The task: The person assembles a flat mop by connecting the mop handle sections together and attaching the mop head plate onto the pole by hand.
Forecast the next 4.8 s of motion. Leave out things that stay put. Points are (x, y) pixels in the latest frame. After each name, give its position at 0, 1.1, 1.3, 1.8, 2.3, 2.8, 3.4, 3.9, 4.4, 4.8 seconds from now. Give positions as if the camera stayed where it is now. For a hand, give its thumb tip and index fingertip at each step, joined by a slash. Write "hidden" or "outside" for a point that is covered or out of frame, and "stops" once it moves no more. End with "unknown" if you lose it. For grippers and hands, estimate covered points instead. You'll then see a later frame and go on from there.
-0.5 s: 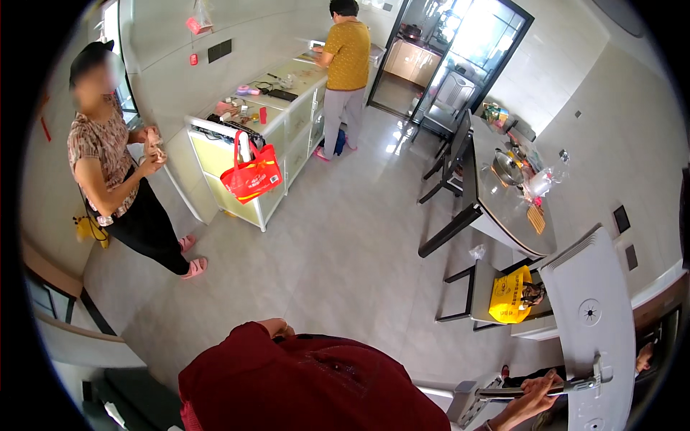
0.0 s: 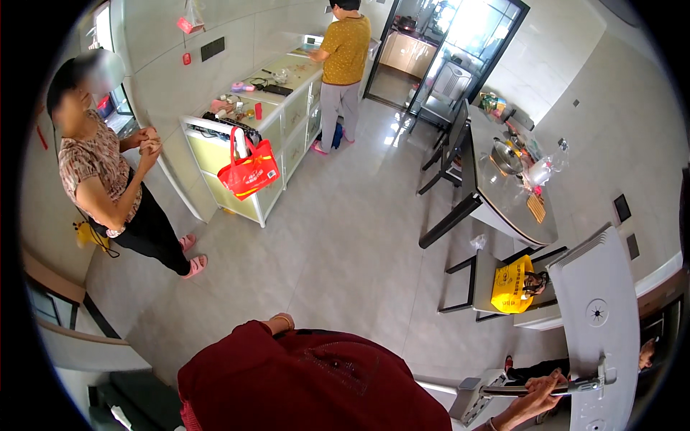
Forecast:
flat mop with grey head and metal pole: (580, 386) (580, 394) (578, 394) (579, 393) (580, 394) (581, 390) (581, 393) (579, 399) (580, 406) (579, 407)
left hand: (289, 326)/(285, 325) (298, 326)/(288, 326) (299, 327)/(289, 327) (299, 326)/(291, 325) (301, 328)/(293, 325) (293, 329)/(292, 329) (293, 329)/(289, 327) (295, 323)/(291, 320) (299, 326)/(296, 323) (302, 322)/(298, 319)
right hand: (557, 371)/(552, 374) (560, 378)/(554, 381) (559, 379)/(553, 383) (559, 379)/(552, 383) (560, 378)/(552, 382) (562, 379)/(555, 377) (560, 379)/(554, 382) (561, 384)/(555, 390) (564, 391)/(557, 396) (564, 391)/(557, 398)

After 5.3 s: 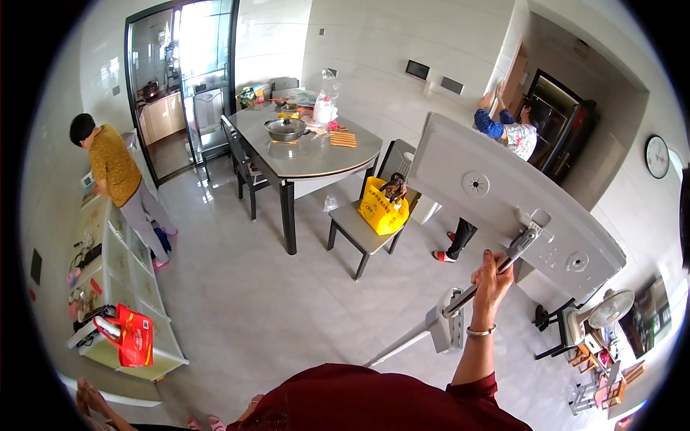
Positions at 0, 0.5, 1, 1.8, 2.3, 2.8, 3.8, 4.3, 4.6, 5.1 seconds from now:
flat mop with grey head and metal pole: (521, 244) (519, 245) (512, 246) (502, 241) (492, 243) (462, 214) (425, 198) (437, 198) (450, 197) (461, 198)
left hand: (279, 380)/(276, 381) (281, 373)/(278, 375) (289, 362)/(285, 363) (302, 352)/(297, 353) (299, 358)/(295, 360) (277, 381)/(273, 383) (426, 245)/(427, 239) (439, 248)/(439, 243) (448, 246)/(445, 244) (457, 246)/(452, 244)
right hand: (489, 250)/(491, 258) (488, 251)/(490, 259) (482, 251)/(486, 255) (457, 272)/(460, 279) (438, 291)/(439, 296) (415, 268)/(416, 275) (482, 231)/(478, 225) (471, 259)/(468, 262) (492, 226)/(486, 225) (479, 253)/(477, 251)

